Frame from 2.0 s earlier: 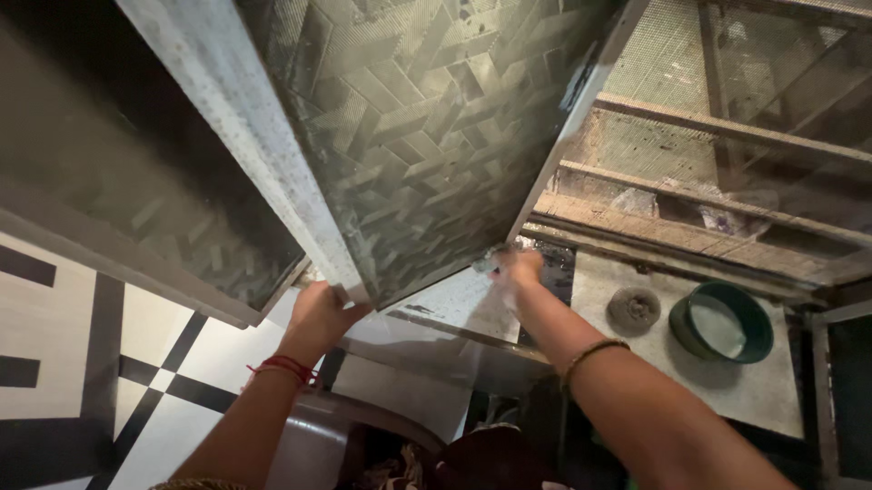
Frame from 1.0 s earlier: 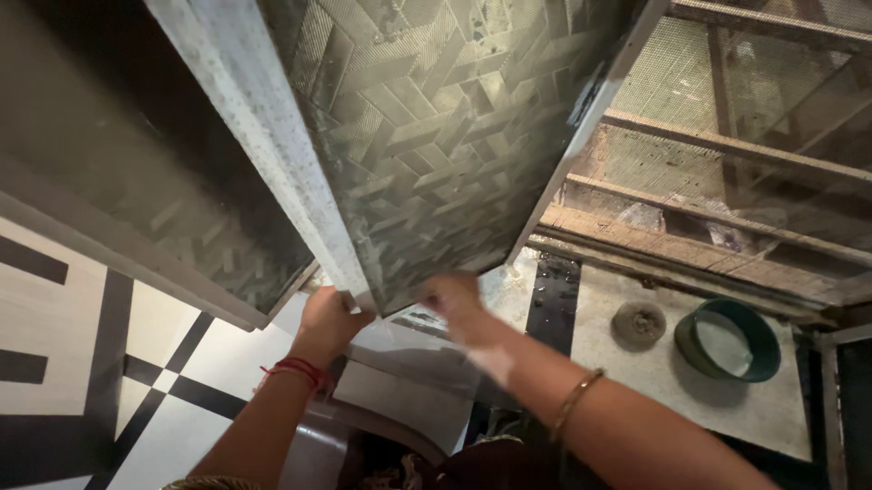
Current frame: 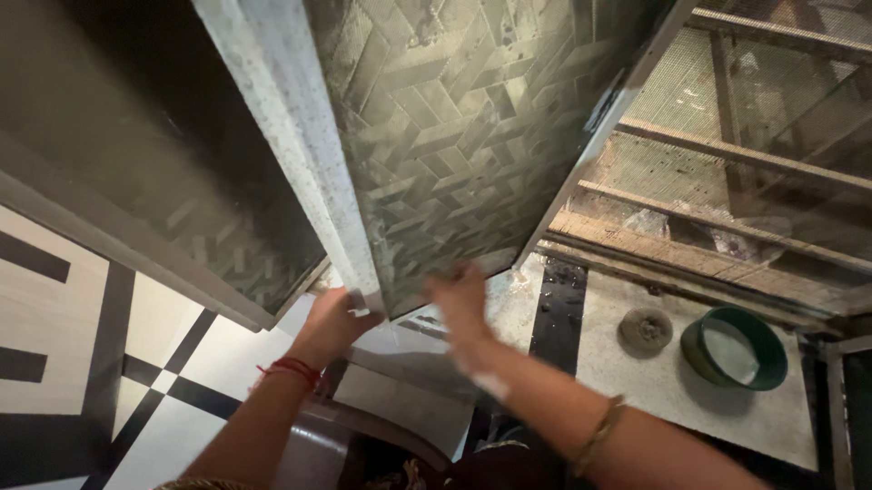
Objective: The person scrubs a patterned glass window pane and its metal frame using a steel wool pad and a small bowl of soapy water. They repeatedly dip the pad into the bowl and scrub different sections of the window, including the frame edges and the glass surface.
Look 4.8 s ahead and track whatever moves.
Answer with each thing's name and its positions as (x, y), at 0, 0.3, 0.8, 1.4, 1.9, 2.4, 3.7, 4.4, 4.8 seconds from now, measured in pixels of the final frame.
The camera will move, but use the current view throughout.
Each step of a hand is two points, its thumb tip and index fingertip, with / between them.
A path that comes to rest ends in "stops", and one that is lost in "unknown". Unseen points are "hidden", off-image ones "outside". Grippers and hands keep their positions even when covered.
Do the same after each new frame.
green scouring pad: (443, 278) (517, 245) (396, 270) (470, 241) (506, 221) (465, 206) (423, 212) (618, 214) (561, 298)
hinged patterned glass window pane: (461, 143) (469, 147) (458, 134) (428, 121) (434, 113) (433, 101) (438, 93) (513, 242) (513, 242)
left hand: (379, 317)/(376, 305) (382, 316)/(381, 300) (393, 320)/(400, 280) (385, 317)/(393, 297) (396, 318)/(402, 298) (397, 319)/(403, 289) (390, 296)/(398, 270) (446, 364)/(441, 361) (547, 267)/(573, 283)
right hand: (426, 282)/(439, 266) (501, 244)/(518, 232) (398, 300)/(402, 273) (448, 267)/(467, 246) (484, 251)/(511, 224) (434, 230)/(468, 217) (394, 238)/(426, 209) (597, 224)/(614, 201) (576, 309)/(575, 284)

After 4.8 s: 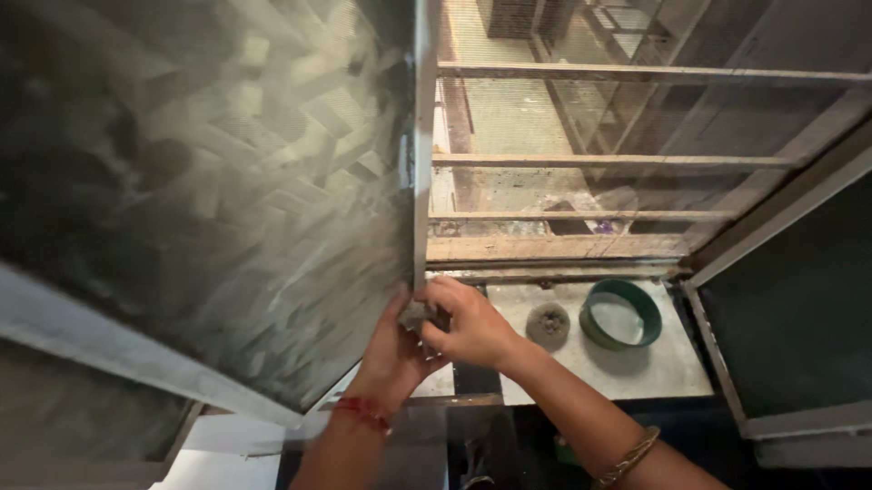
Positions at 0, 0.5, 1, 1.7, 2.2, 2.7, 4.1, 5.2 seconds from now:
green scouring pad: (418, 317) (504, 311) (534, 271) (578, 282) (569, 302) (638, 275) hidden hidden
round steel wool scrubber: (548, 325) (546, 303) (564, 284) (670, 295) (627, 314) (679, 310) (605, 268) hidden
hinged patterned glass window pane: (238, 177) (238, 177) (238, 177) (238, 177) (238, 177) (238, 177) (238, 177) (148, 293)
left hand: (398, 292)/(432, 296) (510, 301)/(497, 307) (540, 285)/(515, 267) (565, 274)/(567, 277) (545, 277)/(555, 289) (643, 285)/(621, 282) (522, 265)/(521, 261) unknown
right hand: (427, 326)/(420, 302) (525, 318)/(532, 289) (546, 296)/(571, 264) (672, 283)/(667, 282) (624, 323)/(628, 306) (701, 293)/(689, 294) (637, 252)/(596, 249) unknown

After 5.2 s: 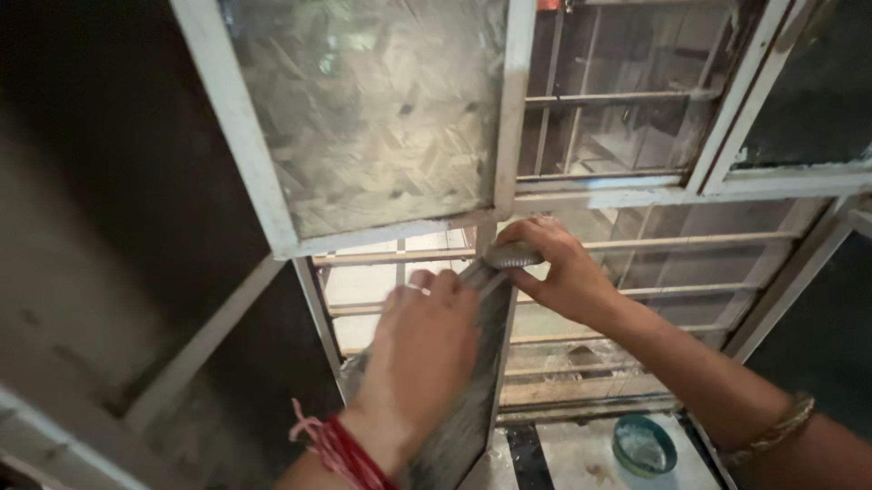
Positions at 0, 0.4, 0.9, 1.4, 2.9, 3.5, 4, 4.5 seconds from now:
round steel wool scrubber: (514, 255) (495, 245) (481, 247) (472, 269) (460, 284) (495, 241) (490, 229) (469, 257)
hinged patterned glass window pane: (456, 408) (443, 385) (438, 381) (443, 394) (440, 401) (439, 391) (444, 393) (442, 401)
left hand: (471, 338)/(466, 308) (434, 283)/(428, 296) (428, 285)/(429, 293) (446, 283)/(445, 281) (442, 271)/(439, 271) (437, 260)/(430, 289) (421, 306)/(445, 318) (424, 310)/(441, 326)
right hand: (507, 273)/(501, 244) (482, 258)/(484, 235) (483, 260)/(468, 243) (481, 275)/(463, 263) (454, 295)/(446, 272) (488, 247)/(481, 225) (480, 234)/(486, 207) (462, 270)/(460, 241)

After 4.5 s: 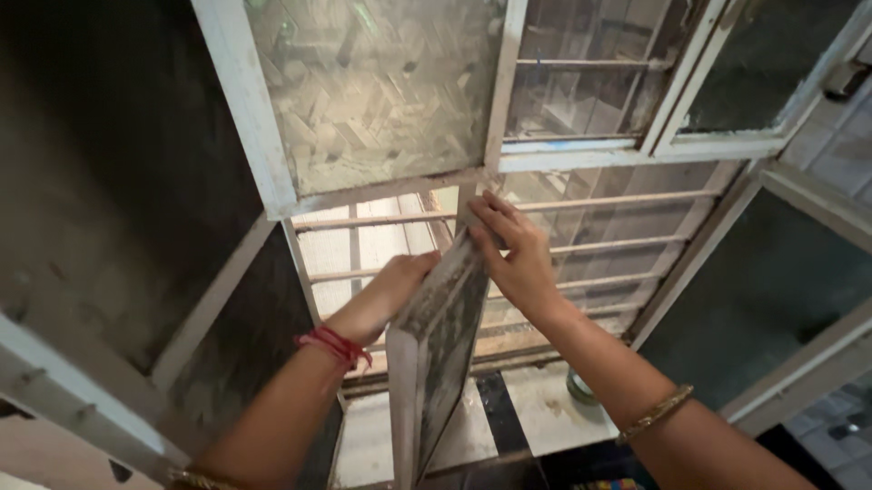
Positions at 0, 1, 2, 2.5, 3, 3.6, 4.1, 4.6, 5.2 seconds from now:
round steel wool scrubber: (481, 216) (493, 201) (410, 285) (491, 216) (446, 288) (490, 225) (447, 281) (423, 305) (440, 270)
hinged patterned glass window pane: (447, 347) (457, 343) (453, 364) (456, 349) (453, 362) (452, 342) (454, 353) (462, 363) (451, 354)
left hand: (438, 265)/(451, 280) (418, 260)/(436, 272) (380, 241)/(413, 268) (418, 259)/(442, 272) (413, 262)/(437, 275) (409, 262)/(431, 277) (409, 265)/(434, 277) (412, 258)/(442, 268) (411, 259)/(436, 270)
right hand: (475, 229)/(473, 201) (490, 218)/(484, 190) (420, 312)/(401, 278) (489, 235)/(489, 204) (455, 306)/(440, 283) (500, 238)/(487, 218) (458, 292)/(441, 269) (445, 326)/(422, 299) (444, 275)/(435, 262)

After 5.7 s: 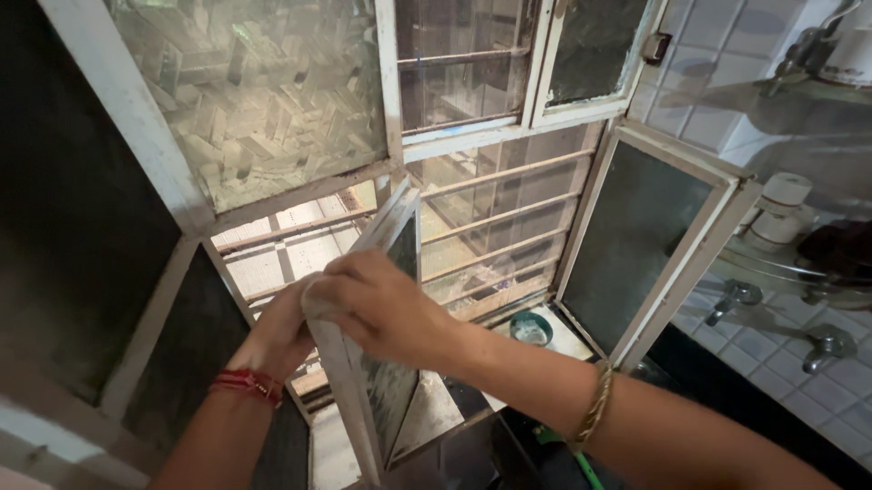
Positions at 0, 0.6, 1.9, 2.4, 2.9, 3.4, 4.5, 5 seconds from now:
round steel wool scrubber: (320, 302) (312, 319) (351, 406) (334, 324) (343, 416) (322, 338) (302, 395) (315, 444)
hinged patterned glass window pane: (387, 361) (381, 328) (383, 328) (387, 336) (375, 324) (375, 311) (347, 324) (337, 324)
left hand: (320, 275)/(342, 277) (325, 268)/(346, 285) (301, 345)/(345, 370) (310, 348)/(341, 368) (320, 374)/(337, 377) (318, 374)/(337, 373) (293, 398)/(309, 386) (293, 422)/(310, 414)
right hand: (327, 317)/(312, 294) (336, 371)/(322, 351) (377, 443)/(348, 436) (356, 362)/(336, 357) (367, 445)/(337, 437) (338, 377)/(336, 370) (319, 411)/(313, 409) (341, 464)/(324, 460)

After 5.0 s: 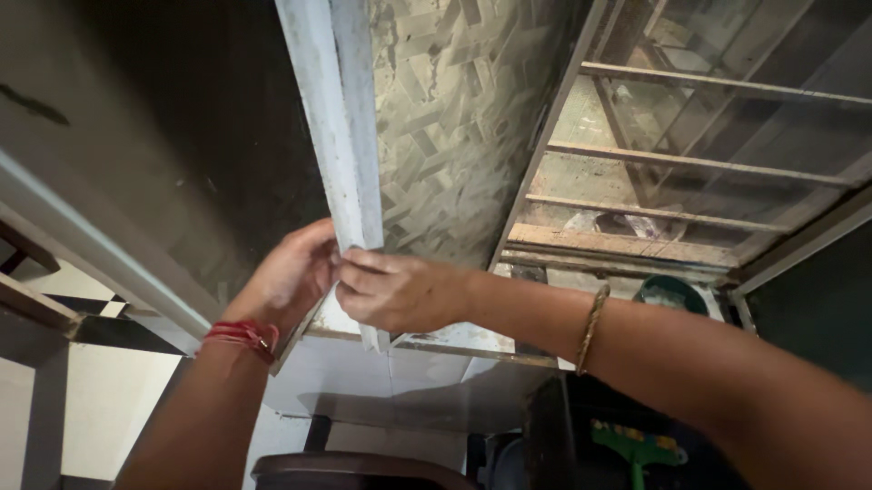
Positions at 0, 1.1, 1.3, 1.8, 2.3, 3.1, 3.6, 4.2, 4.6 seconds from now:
round steel wool scrubber: (349, 261) (384, 279) (383, 259) (382, 270) (392, 300) (379, 310) (378, 315) (371, 321) (372, 329)
hinged patterned glass window pane: (452, 129) (476, 145) (463, 144) (465, 155) (474, 165) (460, 169) (456, 173) (454, 181) (453, 196)
left hand: (340, 223)/(365, 229) (366, 261)/(384, 268) (359, 266)/(379, 272) (349, 262)/(374, 286) (349, 273)/(377, 291) (342, 297)/(372, 313) (338, 314)/(366, 327) (344, 321)/(366, 332) (349, 322)/(370, 330)
right hand: (367, 305)/(350, 287) (397, 323)/(384, 309) (393, 299)/(382, 283) (390, 309)/(382, 294) (404, 335)/(391, 326) (392, 346)/(377, 339) (388, 351)/(378, 340) (383, 354)/(371, 347) (390, 361)/(372, 351)

